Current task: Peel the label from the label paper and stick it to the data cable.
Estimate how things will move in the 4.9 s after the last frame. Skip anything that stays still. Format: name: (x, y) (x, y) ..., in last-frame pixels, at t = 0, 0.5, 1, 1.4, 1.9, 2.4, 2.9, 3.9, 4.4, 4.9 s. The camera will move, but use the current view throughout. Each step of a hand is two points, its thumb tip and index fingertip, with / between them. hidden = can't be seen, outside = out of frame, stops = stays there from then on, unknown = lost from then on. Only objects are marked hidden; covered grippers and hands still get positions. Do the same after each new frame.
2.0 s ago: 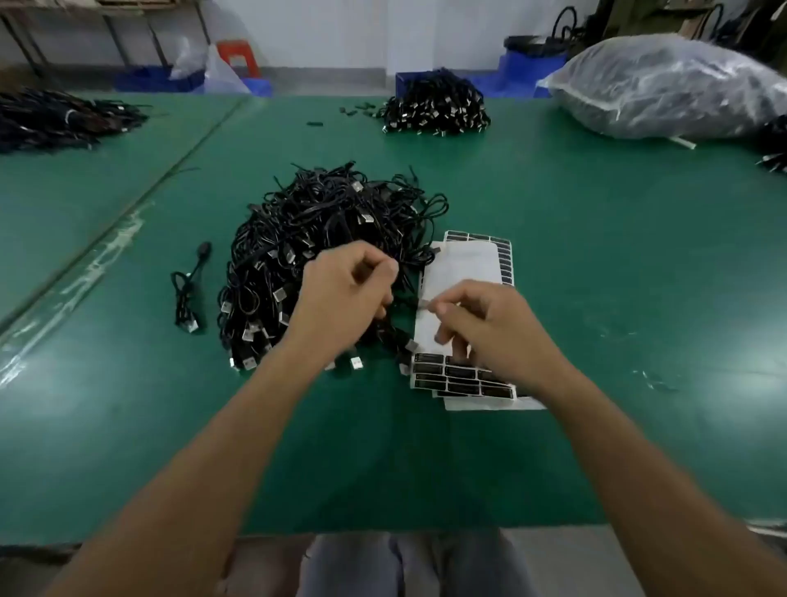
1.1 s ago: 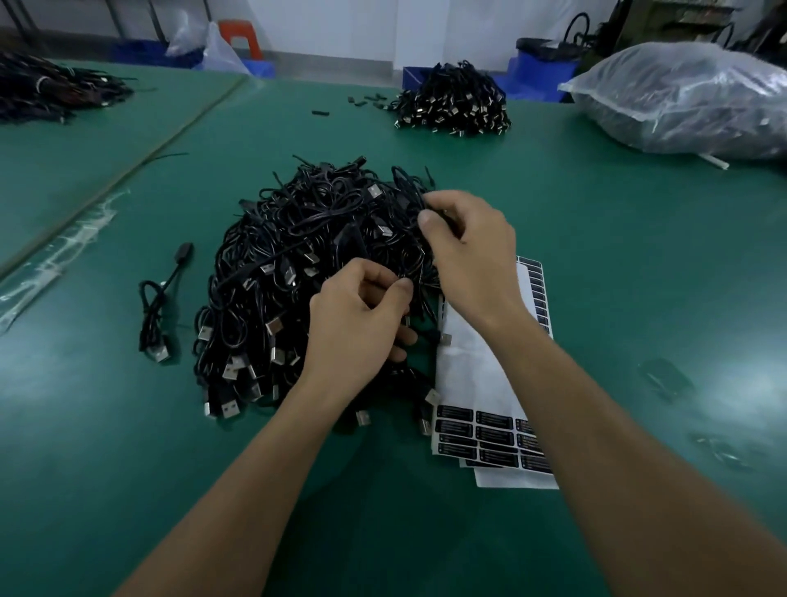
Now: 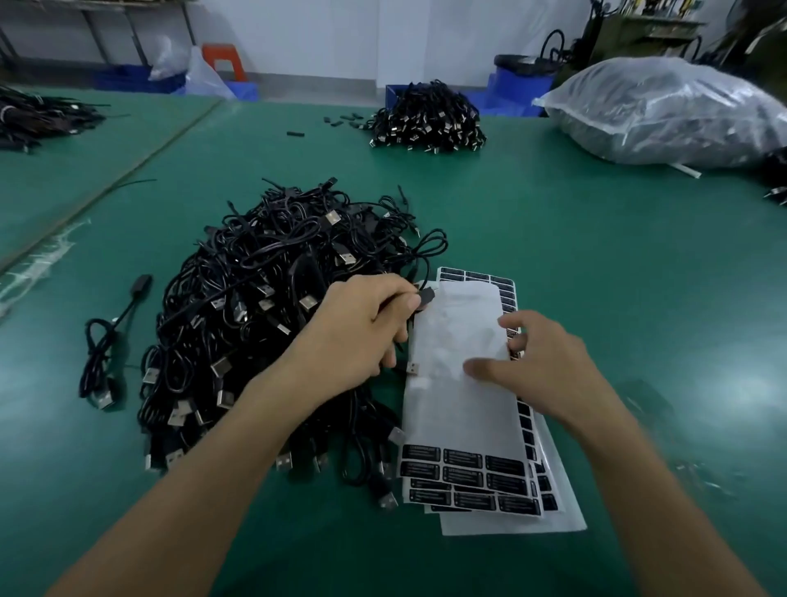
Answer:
black bundled USB cable: (360, 443) (364, 466) (380, 471) (368, 483) (370, 476) (372, 478) (369, 473) (379, 463) (380, 463) (391, 455)
mostly peeled white label sheet: (460, 375) (479, 358) (467, 336) (468, 323) (457, 319) (456, 320) (464, 336) (454, 308) stops
small black label sticker: hidden hidden hidden hidden hidden hidden (473, 390) (461, 358) (487, 326) (477, 319)
left hand: (409, 292)/(423, 314) (470, 329)/(451, 346) (477, 407)/(435, 359) (480, 400)/(439, 369) (481, 408)/(438, 369) (481, 408)/(438, 371) (458, 394)/(431, 363) (454, 350)/(413, 331) (427, 317)/(435, 338) (430, 330)/(462, 314)
right hand: (465, 365)/(495, 319) (476, 321)/(504, 345) (481, 407)/(480, 393) (490, 384)/(499, 366) (475, 386)/(501, 367) (469, 384)/(510, 366) (483, 389)/(514, 374) (465, 361)/(469, 356) (481, 333)/(509, 355) (486, 330)/(479, 332)

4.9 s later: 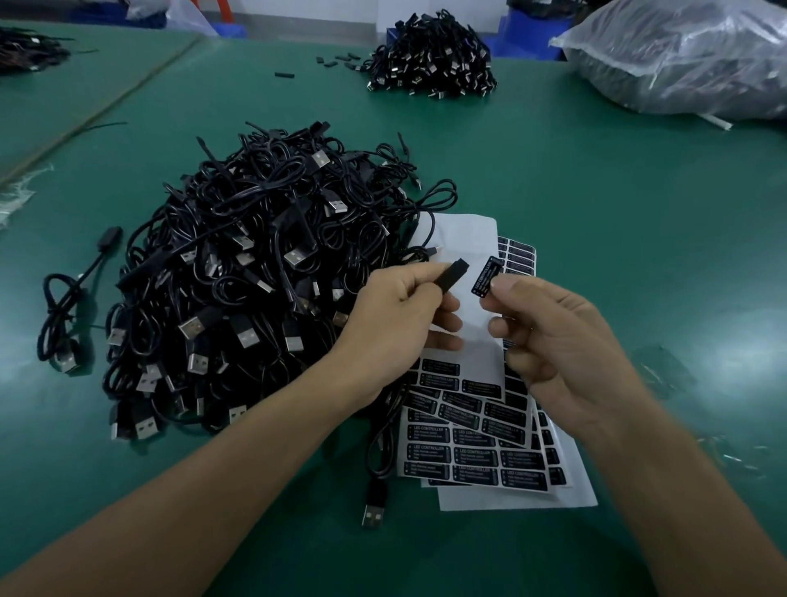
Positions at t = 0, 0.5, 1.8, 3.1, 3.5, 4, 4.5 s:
black bundled USB cable: (386, 425) (391, 413) (395, 418) (392, 419) (393, 417) (398, 394) (453, 330)
small black label sticker: (487, 277) (485, 277) (477, 282) (476, 283) (487, 280) (473, 246) hidden
left hand: (431, 290)/(468, 273) (470, 307)/(480, 315) (476, 310)/(483, 310) (472, 316)/(473, 321) (474, 320)/(475, 326) (466, 271)/(469, 277) (369, 183)/(384, 219)
right hand: (497, 289)/(488, 291) (494, 288)/(484, 288) (477, 286)/(477, 296) (474, 290)/(480, 296) (467, 285)/(480, 273) (507, 255)/(475, 282) (441, 319)/(439, 319)

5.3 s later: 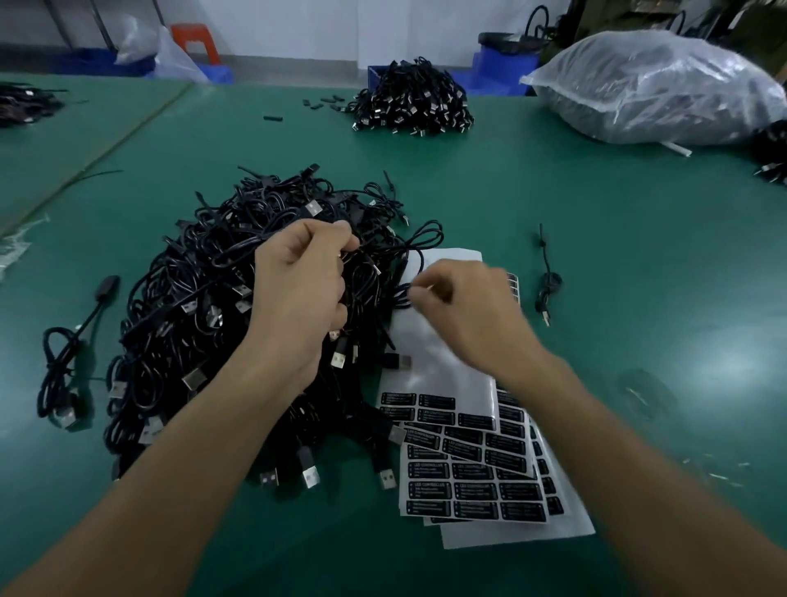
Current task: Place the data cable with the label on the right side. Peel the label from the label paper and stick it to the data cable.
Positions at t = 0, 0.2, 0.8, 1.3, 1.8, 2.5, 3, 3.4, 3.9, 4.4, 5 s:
black bundled USB cable: hidden hidden hidden hidden hidden (428, 269) (416, 279) (313, 213) (346, 257) (392, 326) (457, 335)
left hand: (339, 226)/(351, 250) (339, 228)/(351, 253) (308, 238)/(288, 210) (338, 218)/(329, 215) (460, 298)/(454, 292) (425, 277)/(427, 286) (419, 266)/(412, 289) (308, 168)/(309, 216) (333, 217)/(339, 230) (410, 230)/(408, 219) (457, 326)/(433, 358)
right hand: (408, 288)/(406, 294) (355, 277)/(368, 254) (419, 294)/(410, 286) (447, 317)/(438, 310) (432, 320)/(425, 293) (440, 306)/(441, 284) (400, 334)/(408, 325) (366, 376)/(333, 367) (359, 379)/(361, 387) (436, 331)/(438, 315) (499, 301)/(505, 293)

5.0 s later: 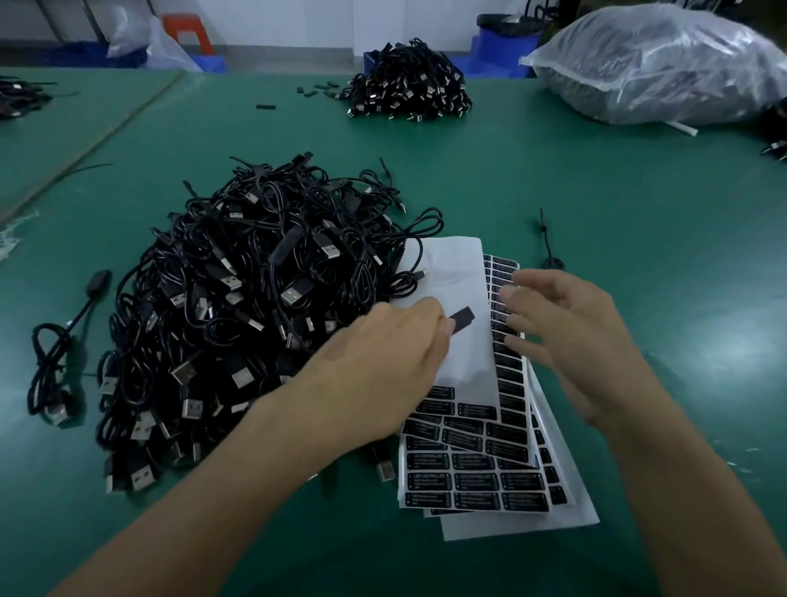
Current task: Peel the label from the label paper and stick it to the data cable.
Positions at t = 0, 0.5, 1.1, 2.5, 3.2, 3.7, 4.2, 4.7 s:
black bundled USB cable: (455, 322) (419, 307) (419, 308) (409, 303) (360, 264) (378, 292) (383, 389) (386, 387)
mostly peeled white label sheet: (455, 338) (449, 325) (450, 328) (446, 327) (456, 361) stops
small black label sticker: hidden hidden hidden hidden (426, 329) (450, 306) (456, 288) (458, 288)
left hand: (455, 313)/(430, 347) (436, 405)/(411, 349) (440, 399)/(407, 350) (418, 375)/(398, 340) (411, 321)/(364, 287) (382, 272)/(390, 302) (440, 307)/(449, 316) (446, 349)/(448, 325)
right hand: (498, 287)/(505, 279) (458, 381)/(465, 309) (451, 384)/(460, 271) (457, 380)/(457, 279) (421, 348)/(433, 335) (449, 309)/(452, 323) (461, 300)/(454, 297) (456, 300)/(457, 300)

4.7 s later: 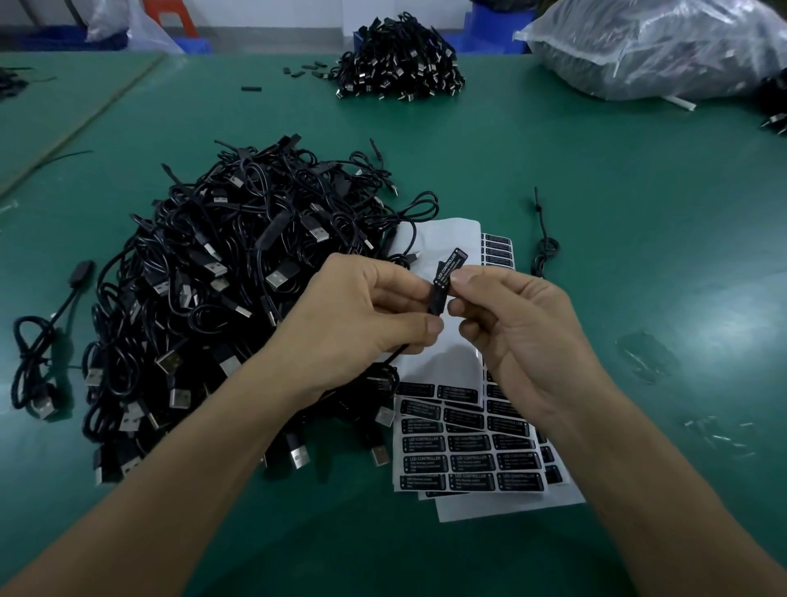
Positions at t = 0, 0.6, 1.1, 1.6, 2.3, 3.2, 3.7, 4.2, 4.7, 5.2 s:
black bundled USB cable: (379, 372) (382, 368) (381, 370) (381, 371) (385, 372) (386, 374) (384, 377) (360, 342) (332, 326) (350, 320)
small black label sticker: (450, 268) (443, 275) (440, 278) (439, 279) (442, 276) (440, 275) (407, 240) (369, 201) (340, 210) (328, 198)
left hand: (438, 332)/(440, 307) (431, 320)/(434, 304) (434, 320)/(436, 306) (434, 322)/(436, 309) (439, 314)/(442, 309) (428, 312)/(437, 314) (443, 312)/(437, 321) (382, 218)/(385, 197) (333, 164)/(334, 191) (295, 145)/(327, 179)
right hand: (448, 281)/(448, 281) (441, 282)/(439, 286) (438, 284)/(438, 288) (440, 286)/(444, 293) (443, 285)/(445, 292) (433, 282)/(464, 283) (437, 277)/(435, 301) (335, 384)/(350, 381) (310, 371)/(324, 350) (325, 340)/(323, 351)

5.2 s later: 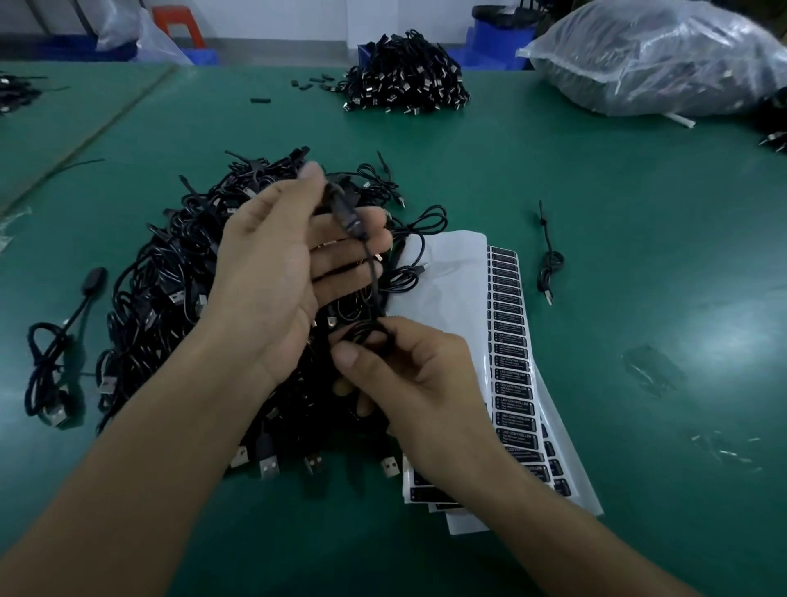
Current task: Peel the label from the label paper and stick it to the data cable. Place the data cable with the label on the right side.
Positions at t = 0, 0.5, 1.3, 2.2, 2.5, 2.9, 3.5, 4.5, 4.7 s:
black bundled USB cable: (366, 332) (348, 342) (352, 309) (549, 267) (551, 247) (535, 245) stops
black bundled USB cable: hidden hidden hidden hidden hidden hidden (290, 225) (442, 206) (372, 299)
small black label sticker: (346, 213) (533, 234) hidden hidden hidden hidden hidden hidden hidden
left hand: (314, 162)/(344, 195) (358, 231)/(367, 273) (372, 356)/(385, 329) (331, 264)/(313, 250) (338, 277)/(310, 230) (292, 229)/(287, 181) (270, 231)/(264, 199) (340, 166)/(373, 253) (328, 183)/(365, 226)
right hand: (340, 351)/(339, 363) (372, 341)/(363, 320) (441, 292)/(439, 287) (550, 229)/(560, 216) (563, 226)/(565, 221) (488, 249)/(497, 229) (307, 227)/(302, 214) (473, 272)/(456, 246) (417, 351)/(407, 317)

